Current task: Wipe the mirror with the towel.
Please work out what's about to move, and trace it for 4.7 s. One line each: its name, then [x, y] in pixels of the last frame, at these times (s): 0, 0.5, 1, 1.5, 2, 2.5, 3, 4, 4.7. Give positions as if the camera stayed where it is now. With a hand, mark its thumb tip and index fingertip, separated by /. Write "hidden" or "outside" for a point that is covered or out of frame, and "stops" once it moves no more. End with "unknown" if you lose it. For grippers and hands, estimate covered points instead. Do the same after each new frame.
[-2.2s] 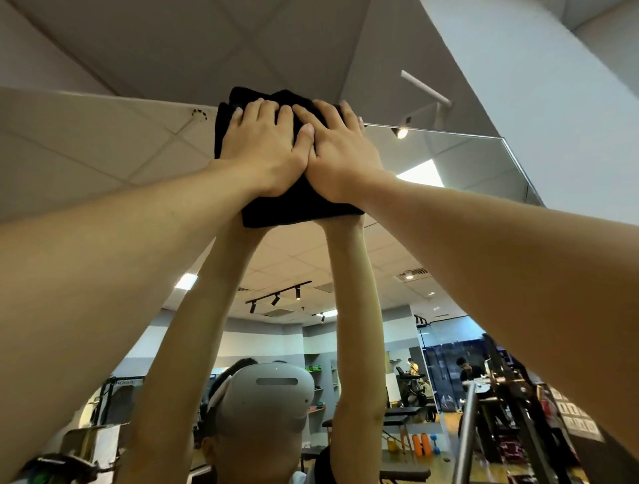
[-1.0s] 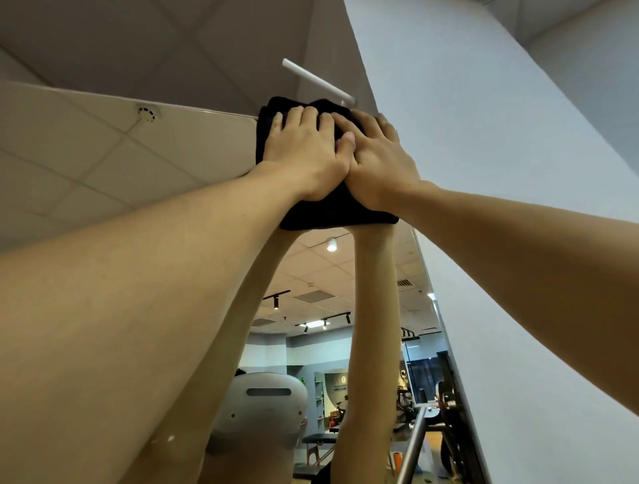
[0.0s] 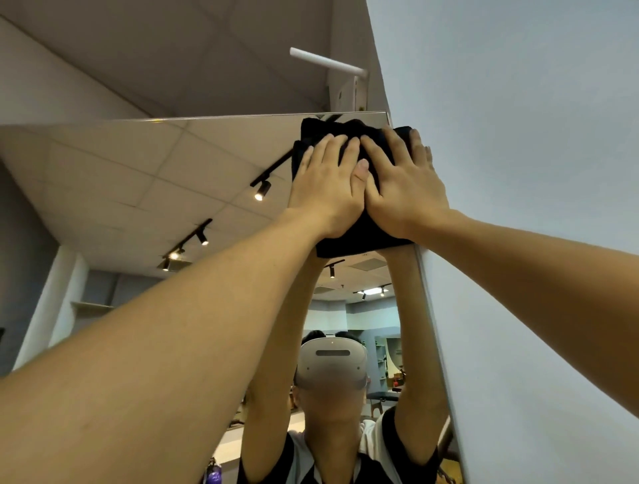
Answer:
dark folded towel: [359, 186] [303, 196] [228, 204] [103, 210] [14, 213] outside outside outside outside
left hand: [359, 162]/[352, 137] [289, 173]/[292, 147] [205, 183]/[218, 154] [62, 189]/[86, 160] outside outside outside outside outside
right hand: [366, 167]/[368, 134] [297, 174]/[309, 142] [216, 183]/[237, 150] [74, 189]/[104, 156] outside/[14, 157] outside outside outside outside

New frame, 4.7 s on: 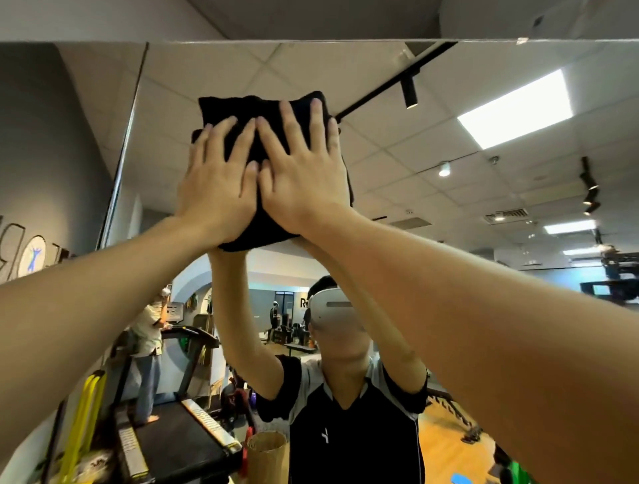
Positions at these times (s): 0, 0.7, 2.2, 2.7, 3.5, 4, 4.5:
dark folded towel: [272, 170] [529, 256] outside [638, 149] outside [624, 322] [423, 330]
left hand: [251, 169]/[247, 129] [534, 260]/[518, 207] outside outside/[637, 92] outside [616, 332]/[595, 263] [409, 338]/[399, 270]
right hand: [263, 168]/[269, 125] [548, 262]/[550, 208] outside outside outside [626, 333]/outside [422, 338]/[438, 277]

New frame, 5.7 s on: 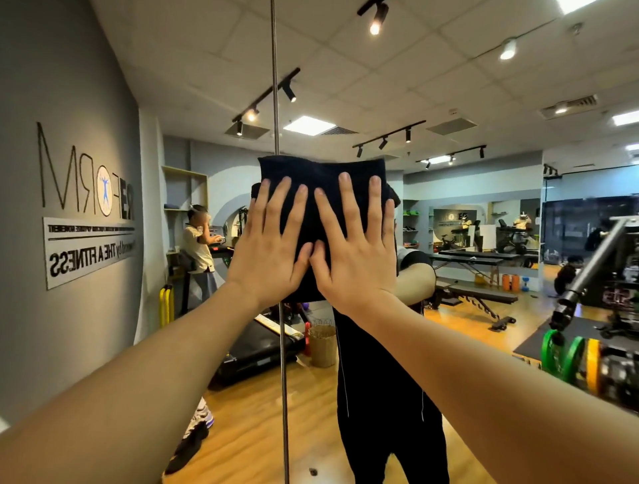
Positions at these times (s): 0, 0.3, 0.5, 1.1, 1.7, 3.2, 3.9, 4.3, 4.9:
dark folded towel: [323, 228] [321, 261] [334, 274] [390, 287] [528, 286] outside outside outside [517, 372]
left hand: [309, 239]/[297, 189] [313, 275]/[300, 225] [331, 289]/[319, 237] [392, 302]/[379, 248] [540, 307]/[528, 248] outside outside outside [481, 413]/[485, 345]
right hand: [320, 241]/[328, 189] [324, 276]/[330, 229] [344, 287]/[349, 243] [405, 298]/[408, 256] [553, 301]/[558, 255] outside outside outside [498, 394]/[510, 341]

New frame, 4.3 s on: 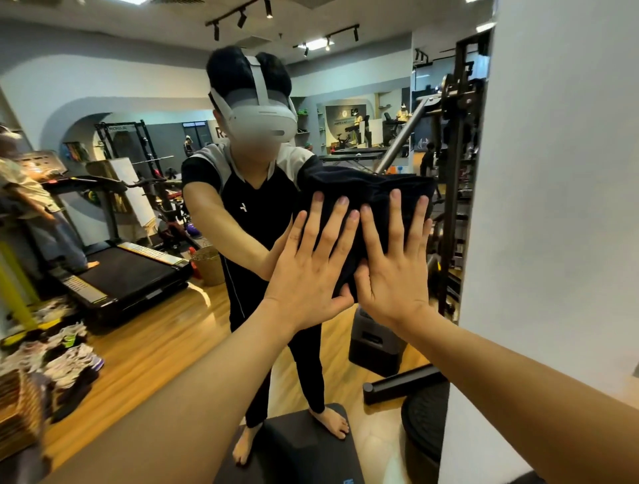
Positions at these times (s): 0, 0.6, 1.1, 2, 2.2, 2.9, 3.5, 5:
dark folded towel: [363, 234] [144, 272] outside outside outside [126, 402] [303, 361] [422, 402]
left hand: [347, 274]/[343, 211] [124, 320]/[103, 253] outside outside outside [136, 448]/[116, 403] [307, 406]/[295, 365] [411, 434]/[425, 406]
right hand: [354, 258]/[362, 204] [125, 299]/[125, 242] outside outside outside [155, 427]/[125, 402] [326, 391]/[316, 361] [432, 431]/[430, 399]

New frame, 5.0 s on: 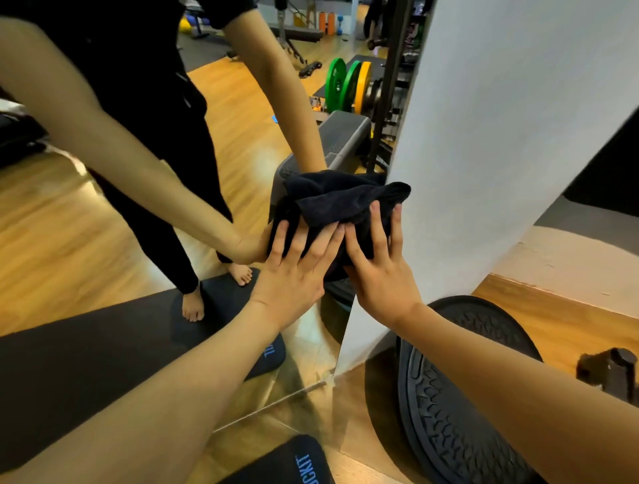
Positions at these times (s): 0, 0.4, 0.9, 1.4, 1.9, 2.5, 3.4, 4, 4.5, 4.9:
dark folded towel: [337, 224] [312, 241] [126, 292] outside outside outside [280, 314] [293, 316] [293, 316] [313, 316]
left hand: [320, 266]/[341, 223] [284, 287]/[294, 244] [107, 351]/[83, 304] outside outside outside [259, 342]/[274, 319] [279, 342]/[289, 317] [284, 342]/[293, 323] [307, 340]/[318, 322]
right hand: [347, 260]/[349, 218] [312, 278]/[310, 237] [136, 345]/[115, 295] outside outside [35, 446]/outside [308, 347]/[296, 317] [308, 345]/[305, 313] [304, 343]/[308, 311] [321, 339]/[327, 311]

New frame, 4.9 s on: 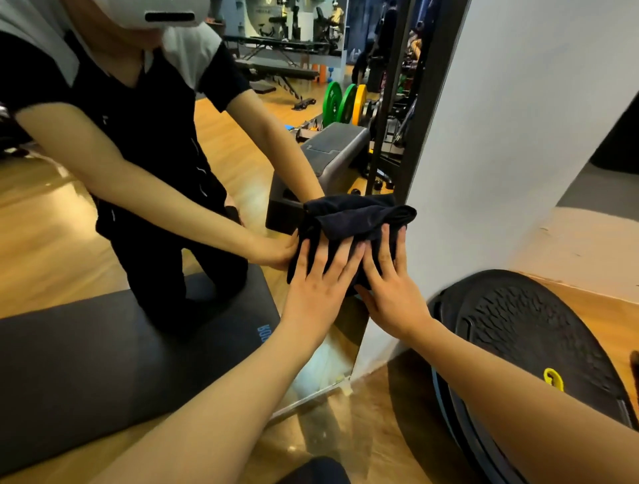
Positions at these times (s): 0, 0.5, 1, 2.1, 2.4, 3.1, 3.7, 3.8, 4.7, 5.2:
dark folded towel: [347, 242] [354, 269] [339, 287] [71, 374] outside outside outside outside [128, 429] [248, 379]
left hand: [341, 274]/[359, 238] [336, 303]/[356, 270] [314, 318]/[335, 288] outside/[17, 395] outside outside outside outside outside/[127, 445] [248, 442]/[248, 392]
right hand: [355, 283]/[365, 238] [361, 311]/[364, 270] [342, 328]/[344, 287] [79, 450]/[57, 388] outside outside outside outside [184, 464]/[153, 433] [292, 414]/[269, 383]

